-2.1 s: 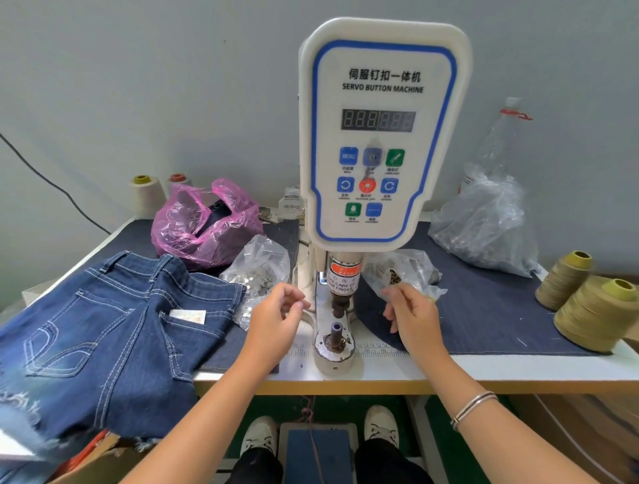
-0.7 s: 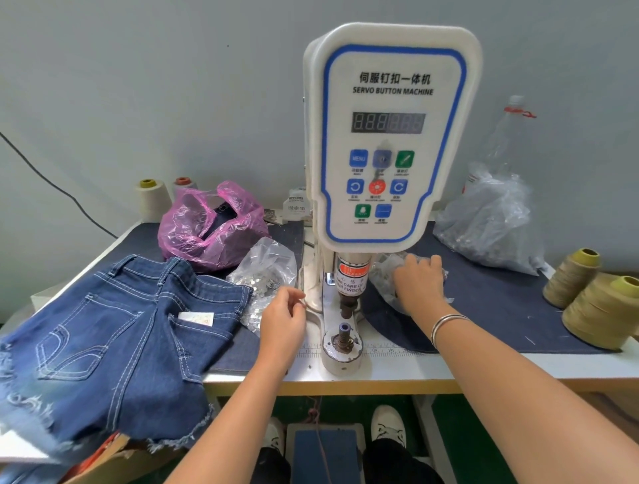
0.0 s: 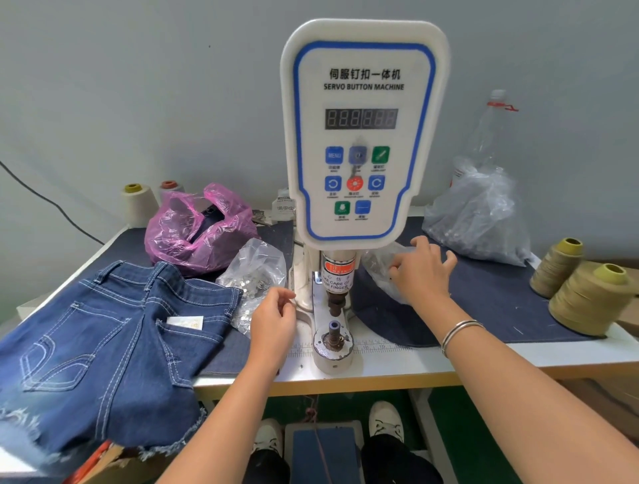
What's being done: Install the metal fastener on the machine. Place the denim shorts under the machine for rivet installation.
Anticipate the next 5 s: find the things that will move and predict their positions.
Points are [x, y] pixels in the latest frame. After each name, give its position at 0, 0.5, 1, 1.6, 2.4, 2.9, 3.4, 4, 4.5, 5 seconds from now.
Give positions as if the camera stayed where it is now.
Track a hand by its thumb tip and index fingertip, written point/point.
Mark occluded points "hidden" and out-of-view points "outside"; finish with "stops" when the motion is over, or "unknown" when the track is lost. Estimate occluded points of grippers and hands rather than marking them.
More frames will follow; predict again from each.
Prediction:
blue denim shorts: [115, 354] [115, 354] [115, 354] [115, 354] [115, 354] [115, 354] [115, 354] [115, 354] [128, 338] [123, 336]
white paper tag: [185, 322] [185, 322] [185, 322] [185, 322] [185, 322] [185, 322] [185, 322] [170, 302] [154, 281] [140, 262]
left hand: [288, 303]/[295, 297] [290, 303]/[297, 298] [295, 302]/[301, 296] [336, 308]/[343, 317] [336, 309]/[342, 317] [329, 311]/[334, 318] [328, 312]/[336, 318] [210, 281]/[190, 253] [123, 241]/[112, 233] [118, 198]/[105, 191]
right hand: [398, 264]/[395, 269] [399, 260]/[398, 265] [342, 311]/[341, 315] [338, 315]/[336, 314] [357, 320]/[352, 312] [348, 330]/[342, 320] [347, 330]/[341, 326] [356, 331]/[342, 327] [309, 370]/[299, 370] [166, 311]/[192, 216]

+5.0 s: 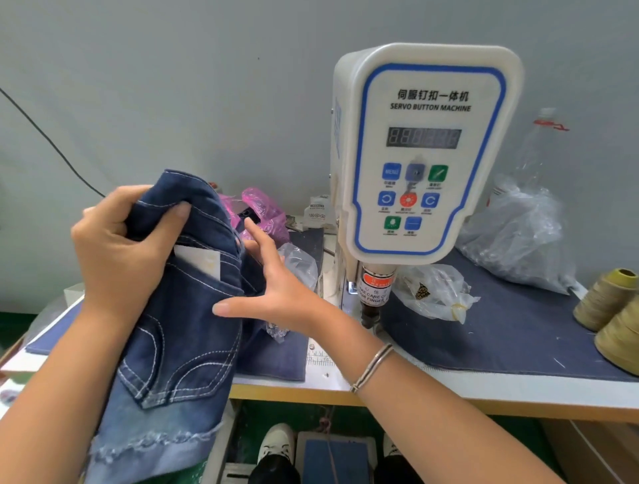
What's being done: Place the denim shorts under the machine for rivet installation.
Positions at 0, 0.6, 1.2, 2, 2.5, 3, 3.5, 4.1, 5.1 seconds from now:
blue denim shorts: [180, 329] [227, 337] [237, 351] [224, 362] [230, 374] [238, 384] [246, 390] [293, 396] [288, 417]
white paper tag: [199, 260] [250, 280] [260, 297] hidden hidden hidden hidden hidden hidden
left hand: [178, 199]/[169, 192] [239, 246]/[226, 214] [254, 295]/[256, 290] [243, 313]/[230, 315] [263, 360]/[227, 349] [261, 362]/[244, 357] [295, 367]/[312, 326] [322, 348]/[321, 342] [304, 382]/[305, 368]
right hand: [210, 308]/[238, 220] [265, 318]/[256, 284] [281, 286]/[275, 266] [266, 347]/[255, 321] [293, 331]/[270, 301] [279, 327]/[268, 303] [299, 361]/[286, 320] [361, 355]/[366, 326] [328, 400]/[308, 369]

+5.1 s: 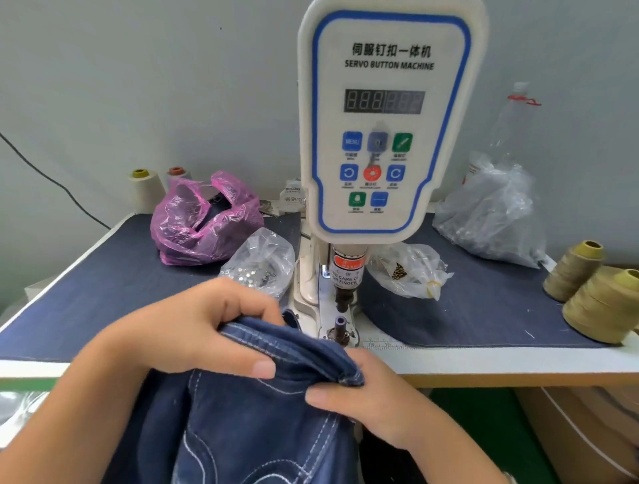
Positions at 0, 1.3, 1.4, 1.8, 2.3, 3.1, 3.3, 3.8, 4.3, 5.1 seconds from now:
blue denim shorts: [255, 409] [312, 381] [316, 379] [310, 379] [309, 380] [301, 381] stops
left hand: [267, 372]/[268, 358] [313, 315]/[323, 309] [313, 310]/[322, 301] [306, 317]/[318, 304] [308, 316]/[313, 298] [299, 323]/[318, 301] [300, 321]/[319, 300] [299, 318]/[318, 295] [299, 320]/[316, 293] [296, 320]/[315, 289]
right hand: [298, 387]/[276, 357] [343, 314]/[331, 304] [344, 310]/[329, 301] [351, 324]/[337, 292] [355, 323]/[350, 290] [351, 337]/[333, 301] [355, 335]/[334, 299] stops

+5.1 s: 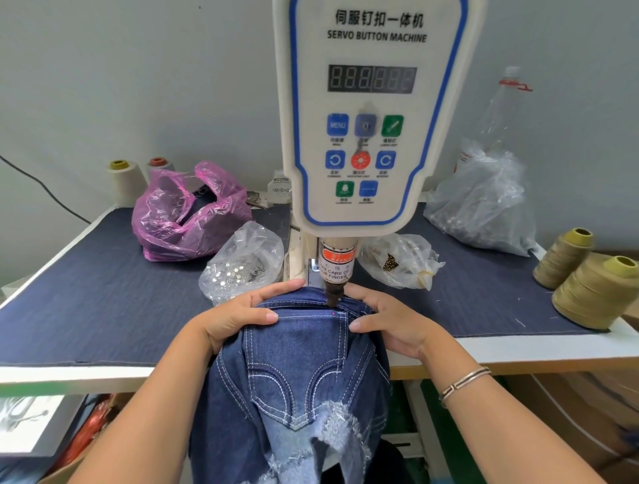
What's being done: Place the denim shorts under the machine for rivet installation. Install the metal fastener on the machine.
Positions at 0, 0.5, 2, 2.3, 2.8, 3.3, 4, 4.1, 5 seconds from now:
blue denim shorts: [292, 379] [291, 379] [288, 392] [287, 398] [235, 376] [114, 305] [107, 323] stops
small metal rivet cap: hidden hidden [336, 357] [334, 354] [232, 330] hidden hidden hidden hidden
left hand: [285, 316]/[305, 283] [286, 315]/[306, 282] [301, 327]/[313, 325] [299, 340]/[301, 340] [211, 296]/[246, 298] [103, 185]/[107, 172] [221, 271]/[212, 268] [221, 263]/[220, 263] [212, 274]/[238, 264]
right hand: [346, 330]/[323, 289] [347, 331]/[324, 289] [340, 349]/[331, 309] [341, 342]/[325, 316] [289, 355]/[266, 307] [168, 396]/[155, 330] [232, 321]/[211, 320] [241, 303]/[221, 296] [255, 284]/[252, 275]

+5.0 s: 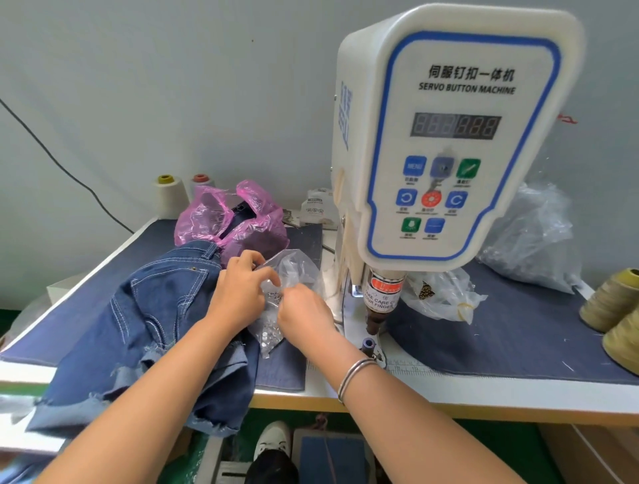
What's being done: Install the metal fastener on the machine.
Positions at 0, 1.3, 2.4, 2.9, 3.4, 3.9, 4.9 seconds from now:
clear bag of silver rivets: [282, 291] [278, 295] [293, 278] [299, 266] [291, 264] stops
small silver rivet: hidden hidden hidden [341, 371] [368, 336] stops
left hand: [248, 290]/[272, 282] [279, 307]/[272, 263] [278, 312]/[288, 251] [278, 291]/[291, 238] [332, 308]/[334, 283] [306, 306]/[308, 283] [304, 306]/[308, 286]
right hand: [290, 303]/[286, 294] [300, 292]/[296, 290] [297, 282]/[296, 283] [337, 371]/[335, 376] [364, 336]/[362, 337] [366, 338]/[369, 341] [427, 290]/[425, 284]

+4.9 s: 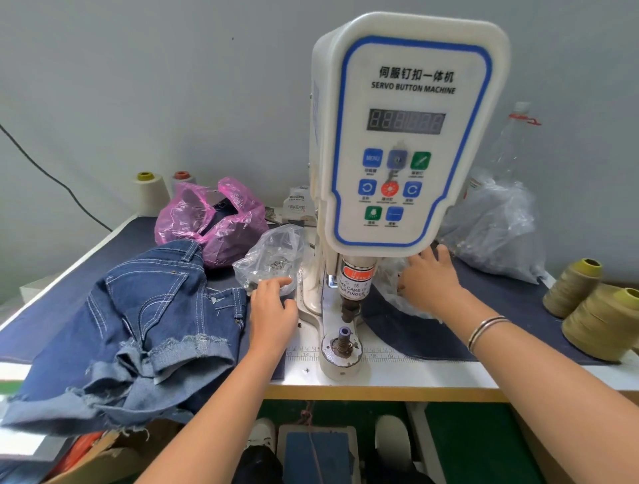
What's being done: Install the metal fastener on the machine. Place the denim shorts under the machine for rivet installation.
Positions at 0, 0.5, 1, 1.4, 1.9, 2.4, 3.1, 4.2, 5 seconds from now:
blue denim shorts: [140, 337] [140, 337] [140, 337] [140, 337] [140, 337] [140, 337] [140, 337] [134, 332] [176, 384]
left hand: [284, 300]/[289, 280] [285, 299]/[290, 281] [285, 300]/[290, 279] [284, 299]/[288, 278] [284, 299]/[289, 281] [293, 298]/[307, 297] [292, 297]/[307, 298] [204, 300]/[209, 290] [236, 318]/[234, 261]
right hand: [403, 282]/[401, 277] [405, 281]/[405, 279] [404, 284]/[404, 282] [400, 285]/[404, 289] [351, 324]/[349, 334] [347, 323]/[341, 329] [350, 320]/[342, 328] [249, 311]/[238, 300] [241, 317]/[243, 308]

